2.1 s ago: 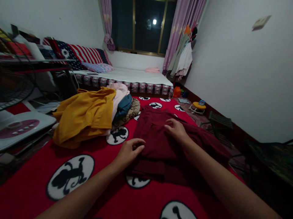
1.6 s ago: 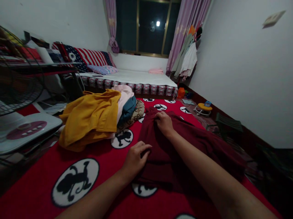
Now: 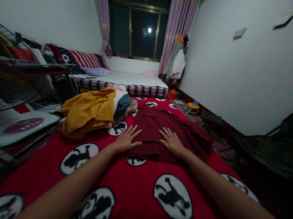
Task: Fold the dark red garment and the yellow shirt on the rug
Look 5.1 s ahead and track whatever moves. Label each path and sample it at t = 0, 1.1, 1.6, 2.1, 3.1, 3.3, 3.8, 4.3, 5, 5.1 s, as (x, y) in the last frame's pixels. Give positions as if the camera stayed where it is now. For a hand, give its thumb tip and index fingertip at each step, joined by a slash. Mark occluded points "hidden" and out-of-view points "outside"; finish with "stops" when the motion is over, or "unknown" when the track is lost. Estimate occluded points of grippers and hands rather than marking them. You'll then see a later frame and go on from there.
dark red garment: (165, 133) (167, 136) (165, 134) (150, 132) (149, 134) (148, 134) (155, 136) stops
left hand: (141, 143)/(142, 130) (149, 133)/(147, 125) (147, 130)/(146, 122) (142, 124)/(140, 114) (117, 123)/(118, 118) (99, 138)/(104, 136) (153, 118)/(154, 110) (163, 118)/(159, 117) (159, 109)/(158, 109) (158, 108)/(158, 107)
right hand: (161, 140)/(159, 131) (200, 137)/(198, 136) (206, 108)/(202, 109) (165, 142)/(161, 143) (165, 137)/(163, 134) (163, 139)/(161, 134) (163, 140)/(161, 134) (166, 139)/(164, 131) (184, 147)/(182, 149) (178, 144)/(177, 147)

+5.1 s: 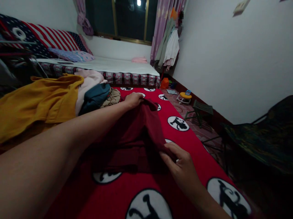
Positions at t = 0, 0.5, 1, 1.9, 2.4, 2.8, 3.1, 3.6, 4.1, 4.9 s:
dark red garment: (135, 135) (134, 135) (130, 136) (131, 134) (133, 135) (132, 131) (125, 134) (126, 133) (136, 132) (135, 136)
left hand: (143, 100)/(143, 99) (152, 128)/(154, 122) (151, 136)/(153, 127) (151, 136)/(153, 128) (151, 136)/(153, 128) (127, 174)/(135, 157) (66, 152)/(67, 134) (57, 129)/(66, 128) (139, 161)/(147, 161) (138, 140)/(143, 136)
right hand: (161, 151)/(159, 154) (153, 135)/(149, 136) (158, 105)/(155, 103) (152, 105)/(153, 103) (142, 112)/(145, 105) (137, 121)/(138, 115) (138, 121)/(139, 115) (138, 119)/(139, 115) (151, 113)/(146, 119) (133, 98)/(137, 106)

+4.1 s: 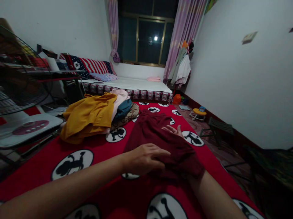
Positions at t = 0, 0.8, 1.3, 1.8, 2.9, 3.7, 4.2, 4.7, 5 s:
left hand: (159, 162)/(165, 165) (155, 148)/(159, 146) (156, 140)/(155, 143) (147, 135)/(146, 129) (148, 128)/(147, 118) (147, 144)/(156, 141) (146, 144)/(157, 135) (153, 155)/(154, 147) (149, 150)/(151, 155)
right hand: (167, 125)/(162, 130) (152, 112)/(155, 119) (163, 113)/(163, 114) (162, 122)/(164, 124) (162, 136)/(149, 133) (166, 148)/(156, 144) (166, 143)/(157, 137) (166, 142)/(159, 135) (163, 149)/(155, 142)

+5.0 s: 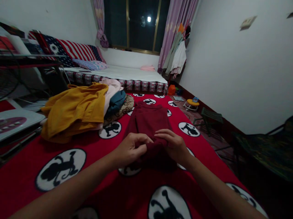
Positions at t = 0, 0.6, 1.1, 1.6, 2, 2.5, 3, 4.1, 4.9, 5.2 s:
dark red garment: (150, 133) (150, 137) (150, 135) (150, 136) (150, 138) (149, 139) (150, 141) (150, 140) stops
left hand: (150, 147)/(151, 151) (146, 109)/(148, 116) (146, 145)/(148, 141) (142, 133)/(147, 129) (159, 128)/(163, 127) (158, 126)/(158, 119) (151, 123)/(153, 120) (152, 122)/(153, 116) (156, 124)/(155, 121) (155, 123)/(155, 121)
right hand: (163, 143)/(155, 137) (164, 129)/(161, 129) (164, 140)/(163, 133) (162, 134)/(159, 128) (169, 111)/(166, 110) (158, 111)/(157, 109) (163, 106)/(164, 106) (168, 109)/(167, 110) (171, 108)/(169, 107) (159, 109)/(158, 109)

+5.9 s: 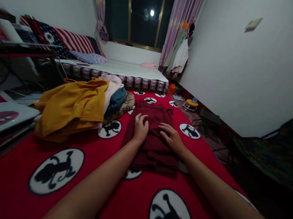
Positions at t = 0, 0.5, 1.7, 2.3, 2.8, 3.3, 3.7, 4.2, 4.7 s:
dark red garment: (151, 137) (150, 137) (153, 118) (154, 124) (152, 124) (152, 123) (152, 125) (152, 126) (160, 98)
left hand: (146, 122)/(148, 116) (119, 140)/(133, 137) (141, 110)/(137, 109) (135, 122)/(137, 122) (151, 117)/(150, 111) (141, 117)/(138, 113) (141, 114)/(143, 111) (142, 114)/(142, 110) (145, 98)/(146, 98)
right hand: (160, 133)/(156, 128) (178, 151)/(171, 140) (173, 116)/(171, 119) (174, 128)/(171, 125) (156, 118)/(156, 113) (165, 120)/(166, 119) (163, 118)/(162, 113) (164, 117)/(162, 115) (176, 109)/(172, 105)

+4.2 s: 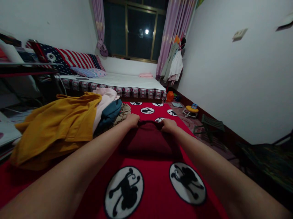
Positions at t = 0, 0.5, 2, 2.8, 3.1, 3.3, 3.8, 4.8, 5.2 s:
dark red garment: (149, 140) (156, 109) (149, 129) (153, 130) (154, 129) (141, 119) (154, 160) (149, 158) (151, 156)
left hand: (138, 126)/(138, 123) (139, 110)/(141, 110) (136, 136)/(138, 133) (134, 136)/(132, 133) (131, 127)/(131, 125) (122, 94)/(123, 91) (155, 121)/(158, 117) (134, 140)/(134, 135) (139, 132)/(142, 126)
right hand: (162, 129)/(160, 126) (173, 120)/(169, 115) (141, 117)/(139, 111) (141, 115)/(139, 117) (152, 106)/(147, 107) (161, 94)/(160, 91) (183, 151)/(186, 154) (167, 143)/(167, 138) (173, 141)/(172, 135)

